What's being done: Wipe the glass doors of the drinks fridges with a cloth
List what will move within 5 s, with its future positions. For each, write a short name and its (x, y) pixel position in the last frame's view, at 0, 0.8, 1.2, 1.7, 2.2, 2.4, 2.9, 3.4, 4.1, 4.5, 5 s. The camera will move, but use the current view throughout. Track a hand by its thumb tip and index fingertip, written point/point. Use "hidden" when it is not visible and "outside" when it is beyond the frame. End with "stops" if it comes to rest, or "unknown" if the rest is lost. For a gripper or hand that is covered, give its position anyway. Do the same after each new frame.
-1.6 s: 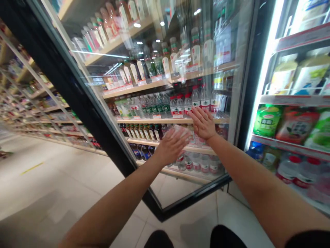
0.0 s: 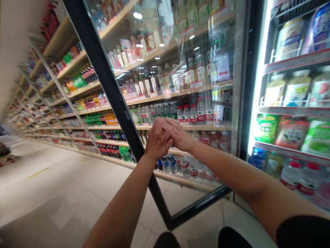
small whitish cloth: (161, 124) (196, 111) (201, 104) (207, 110) (220, 111) (230, 110) (216, 100) (187, 102) (181, 122) (184, 116) (181, 117)
left hand: (171, 140)/(170, 131) (173, 134)/(174, 117) (173, 134)/(173, 117) (172, 134)/(173, 117) (172, 134)/(171, 118) (172, 134)/(172, 118) (172, 133)/(171, 118) (173, 134)/(170, 119) (172, 133)/(169, 118) (172, 133)/(169, 119) (172, 135)/(171, 121)
right hand: (166, 138)/(158, 127) (199, 117)/(194, 109) (203, 111)/(200, 100) (210, 116)/(207, 106) (220, 116)/(221, 106) (229, 112)/(232, 105) (216, 107)/(219, 97) (190, 109)/(187, 97) (180, 129)/(172, 121) (183, 123)/(177, 114) (183, 123)/(179, 111)

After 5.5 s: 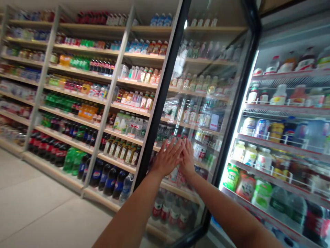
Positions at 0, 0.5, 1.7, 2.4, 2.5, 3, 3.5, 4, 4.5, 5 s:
small whitish cloth: (183, 143) (181, 150) (173, 161) (155, 174) (153, 190) (156, 187) (172, 176) (178, 175) (180, 174) (181, 168)
left hand: (181, 158)/(185, 145) (180, 162)/(187, 153) (174, 174)/(185, 163) (162, 188)/(167, 173) (159, 202)/(166, 187) (160, 198)/(168, 183) (172, 186)/(180, 174) (180, 186)/(188, 176) (182, 186)/(191, 177) (180, 182)/(190, 174)
right hand: (181, 152)/(182, 140) (174, 162)/(179, 147) (195, 169)/(198, 159) (197, 171)/(201, 160) unknown

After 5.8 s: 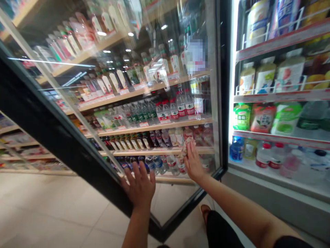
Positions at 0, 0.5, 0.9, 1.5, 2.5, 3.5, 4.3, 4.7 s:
small whitish cloth: (188, 147) (203, 145) (203, 139) (198, 134) (208, 124) (195, 129) (192, 121) (201, 121)
left hand: (151, 171)/(141, 163) (151, 169)/(141, 161) (151, 169)/(141, 161) (160, 152)/(155, 139) (162, 142)/(156, 128) stops
right hand: (186, 156)/(189, 143) (203, 146)/(209, 136) (201, 140)/(207, 130) (197, 139)/(198, 127) (207, 124)/(211, 115) (193, 133)/(196, 120) (191, 124)/(195, 111) (197, 128)/(203, 116)

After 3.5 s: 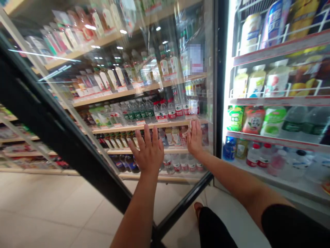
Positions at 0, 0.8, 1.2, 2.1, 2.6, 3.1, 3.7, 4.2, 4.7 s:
small whitish cloth: (191, 128) (189, 120) (197, 121) (202, 123) (176, 115) (160, 119) (154, 138) (138, 130) (116, 142)
left hand: (160, 141)/(156, 126) (160, 141)/(155, 127) (160, 141)/(156, 127) (160, 141)/(156, 127) (160, 141)/(156, 128) (164, 145)/(155, 131) (159, 152)/(163, 141) (152, 142)/(147, 128) (134, 152)/(125, 137)
right hand: (189, 131)/(193, 119) (188, 123)/(193, 111) (194, 127)/(199, 116) (199, 124)/(204, 115) (173, 129)/(172, 115) (160, 135)/(154, 123) (175, 133)/(178, 119) stops

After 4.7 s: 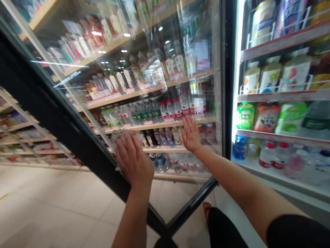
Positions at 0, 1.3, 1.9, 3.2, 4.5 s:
small whitish cloth: (125, 141) (149, 175) (147, 148) (172, 128) (188, 99)
left hand: (143, 150)/(133, 136) (160, 178)/(155, 167) (158, 157)/(153, 144) (186, 140)/(174, 123) (164, 145)/(160, 132)
right hand: (182, 132)/(183, 118) (183, 133)/(184, 118) (183, 132)/(183, 118) (184, 135)/(184, 120) (188, 113)/(191, 94)

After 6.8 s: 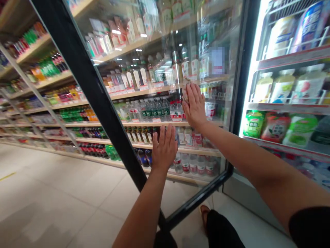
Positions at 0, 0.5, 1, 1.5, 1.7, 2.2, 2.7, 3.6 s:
small whitish cloth: (189, 92) (164, 104) (162, 129) (151, 123) (157, 142) (149, 143) (162, 128) (179, 116)
left hand: (177, 142)/(175, 127) (177, 143)/(173, 133) (177, 143)/(174, 131) (167, 137)/(161, 121) (168, 150)/(166, 137) (162, 150)/(157, 136) (172, 139)/(171, 124) (185, 128)/(188, 114)
right hand: (185, 105)/(187, 88) (163, 119)/(157, 105) (185, 120)/(185, 104) (187, 123)/(186, 110) stops

